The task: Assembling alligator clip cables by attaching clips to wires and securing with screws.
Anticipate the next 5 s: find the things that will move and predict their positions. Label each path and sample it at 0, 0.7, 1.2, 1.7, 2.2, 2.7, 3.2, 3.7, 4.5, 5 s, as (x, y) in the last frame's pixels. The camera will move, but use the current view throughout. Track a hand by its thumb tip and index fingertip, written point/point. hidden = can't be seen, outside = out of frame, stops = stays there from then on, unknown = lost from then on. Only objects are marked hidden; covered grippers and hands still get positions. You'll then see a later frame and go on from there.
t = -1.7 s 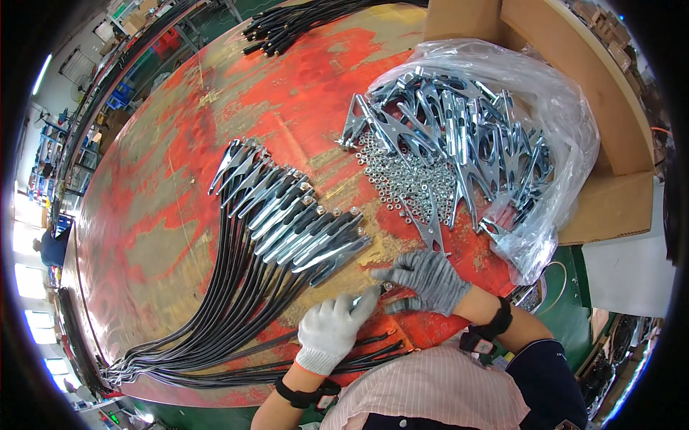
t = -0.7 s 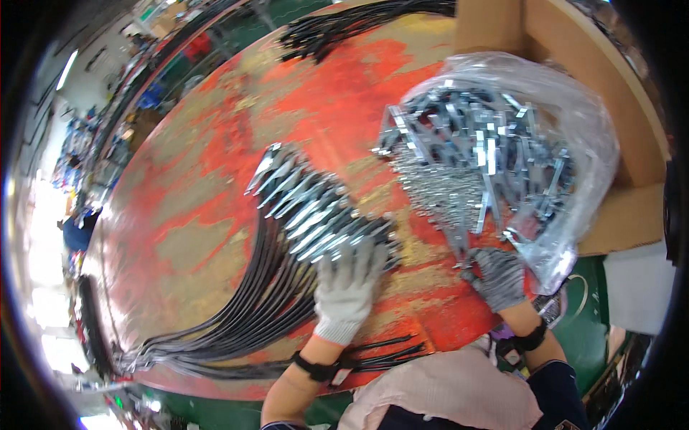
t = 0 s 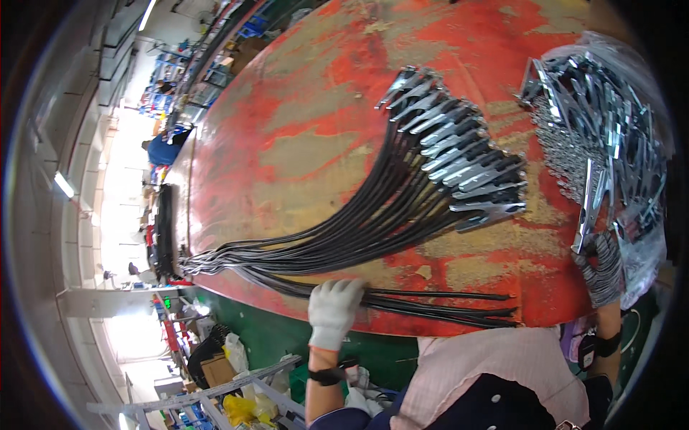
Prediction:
metal alligator clip: (589, 213) (603, 246) (557, 294) (531, 296) (515, 304) (499, 313) (493, 292) (493, 289) (507, 252) (499, 251)
black cable with ring terminal: (323, 286) (381, 285) (395, 281) (392, 280) (400, 275) (392, 285) (385, 281) (384, 280) (409, 264) (395, 264)
left hand: (358, 292)/(361, 281) (451, 285)/(458, 271) (465, 288)/(475, 279) (467, 300)/(476, 289) (474, 309)/(479, 296) (470, 321)/(475, 307) (456, 304)/(462, 290) (455, 302)/(463, 285) (489, 262)/(507, 247) (484, 267)/(513, 244)
right hand: (576, 259)/(586, 245) (617, 257)/(614, 237) (557, 309)/(568, 295) (532, 306)/(524, 284) (519, 306)/(513, 289) (493, 314)/(488, 298) (510, 295)/(498, 274) (517, 278)/(499, 270) (519, 250)/(510, 242) (551, 200)/(556, 186)

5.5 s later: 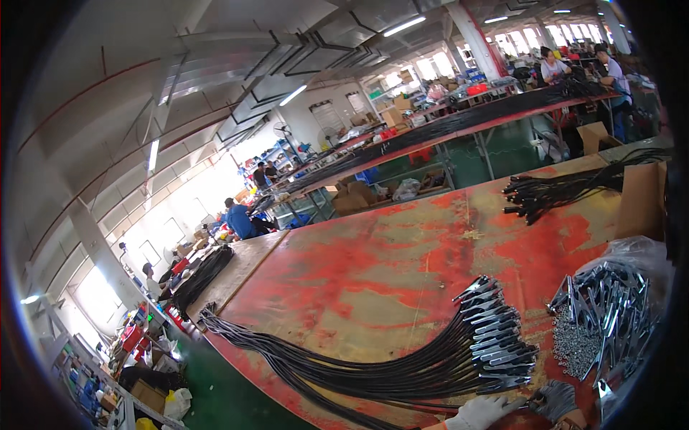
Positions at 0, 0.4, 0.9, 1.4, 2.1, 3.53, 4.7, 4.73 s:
metal alligator clip: (517, 404) (518, 403) (514, 400) (514, 404) (514, 404) (510, 404) (508, 387) (508, 387)
black cable with ring terminal: hidden hidden hidden hidden hidden (405, 409) (388, 397) (388, 397)
left hand: (507, 411)/(521, 401) (507, 409)/(523, 397) (498, 408)/(524, 393) (507, 410)/(527, 399) (506, 411)/(521, 403) (497, 414)/(513, 405) (473, 414)/(484, 394) (460, 416)/(469, 398)
right hand: (534, 404)/(534, 396) (542, 398)/(537, 388) (534, 402)/(531, 392) (538, 402)/(533, 392) (535, 404)/(533, 398) (526, 421)/(528, 416) (625, 344)/(631, 339) (626, 344)/(631, 338)

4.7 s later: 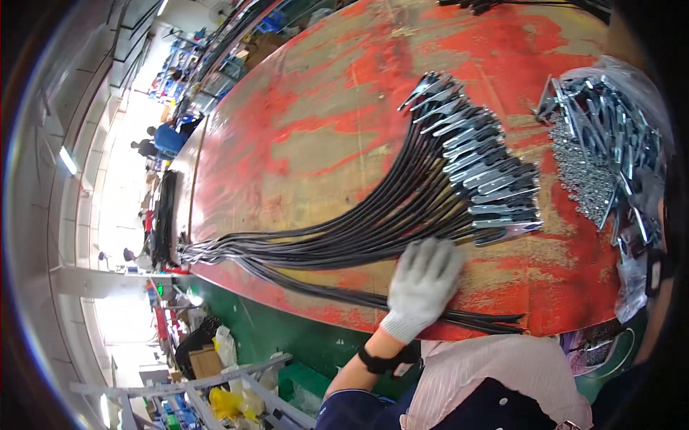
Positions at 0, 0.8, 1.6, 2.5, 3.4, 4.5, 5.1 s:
metal alligator clip: hidden (627, 265) (559, 302) (517, 314) (503, 299) (511, 244) (515, 259)
black cable with ring terminal: hidden (326, 281) (403, 281) (400, 273) (391, 282) (412, 270) (419, 266)
left hand: (456, 277)/(460, 251) (394, 299)/(396, 292) (491, 291)/(498, 279) (490, 311)/(489, 300) (474, 309)/(487, 294) (504, 259)/(522, 236) (501, 267)/(525, 254)
right hand: (632, 194)/(635, 189) (649, 262)/(650, 241) (570, 313)/(574, 293) (530, 317)/(524, 296) (530, 301)/(520, 277) (537, 230)/(519, 234) (577, 229)/(579, 221)

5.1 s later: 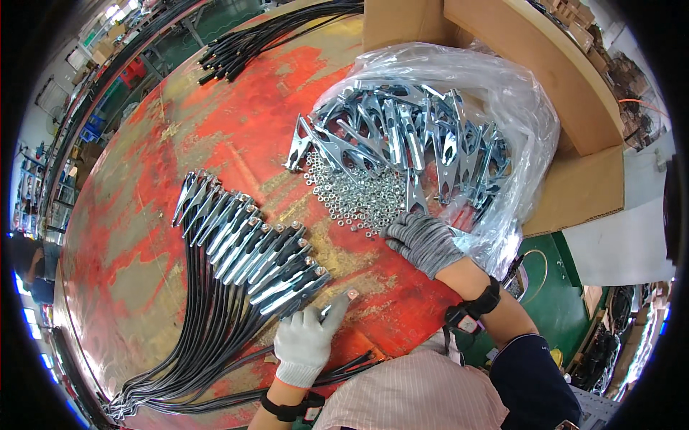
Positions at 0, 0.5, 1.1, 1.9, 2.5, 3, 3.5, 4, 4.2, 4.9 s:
metal alligator clip: (333, 307) (330, 308) (334, 307) (336, 306) (331, 299) (332, 307) (336, 305) (334, 307) (331, 302) (307, 298)
metal alligator clip: (416, 193) (416, 193) (416, 193) (416, 193) (416, 193) (416, 193) (416, 193) (416, 193) (416, 193) (402, 199)
black cable with ring terminal: (245, 360) (242, 360) (247, 358) (241, 362) hidden hidden (246, 358) (248, 358) (244, 357) (230, 367)
left hand: (323, 321)/(339, 299) (323, 319)/(341, 297) (327, 318)/(343, 297) (329, 319)/(346, 296) (325, 309)/(335, 285) (327, 314)/(336, 290) (329, 317)/(347, 293) (327, 320)/(346, 295) (328, 314)/(343, 292) (318, 309)/(314, 279)
right hand: (390, 242)/(390, 232) (369, 233)/(373, 226) (361, 298)/(365, 284) (357, 299)/(357, 287) (352, 284)/(348, 274) (354, 295)/(354, 283) (356, 305)/(360, 281) (378, 309)/(369, 294) (382, 301)/(381, 287) (396, 196)/(410, 178)

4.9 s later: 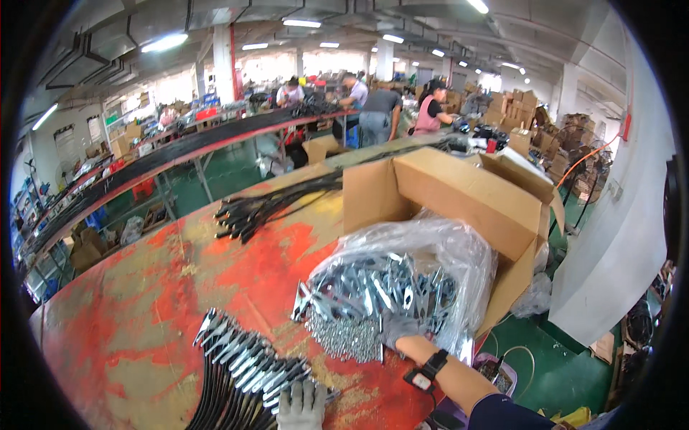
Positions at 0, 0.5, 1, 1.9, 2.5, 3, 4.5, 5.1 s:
metal alligator clip: (383, 333) (422, 321) (400, 342) (387, 356) (397, 348) (369, 414) outside outside
left hand: (322, 407)/(319, 385) outside outside outside outside outside outside outside
right hand: (379, 332)/(389, 318) (437, 337)/(432, 333) (421, 339)/(417, 333) (403, 339)/(400, 321) (424, 339)/(417, 332) (388, 416)/(380, 403) outside outside

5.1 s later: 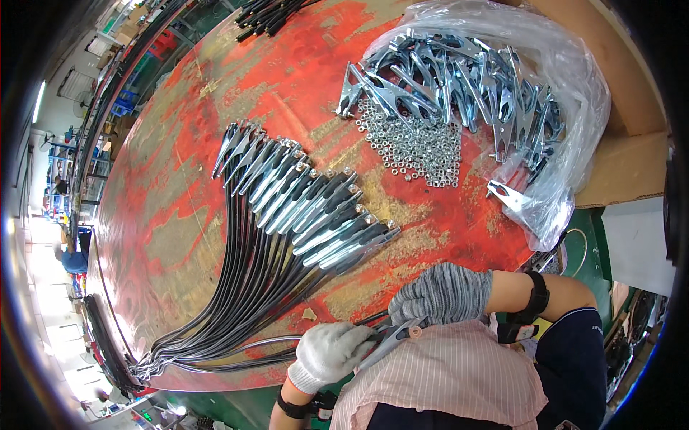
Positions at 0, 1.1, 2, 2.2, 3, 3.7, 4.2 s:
metal alligator clip: (388, 341) (369, 328) (367, 324) (365, 322) (375, 277) stops
black cable with ring terminal: (267, 341) (264, 348) (266, 345) (265, 345) (275, 327) stops
left hand: (370, 343)/(369, 333) (359, 340)/(356, 326) (359, 337)/(359, 321) (358, 332)/(356, 321) (366, 288)/(379, 270) (368, 285)/(384, 263) (370, 286)/(384, 265)
right hand: (412, 328)/(394, 317) (398, 316)/(376, 297) (388, 283)/(373, 296) (393, 284)/(373, 291) (445, 205)/(443, 194) (410, 263)/(417, 250) (404, 266)/(412, 252)

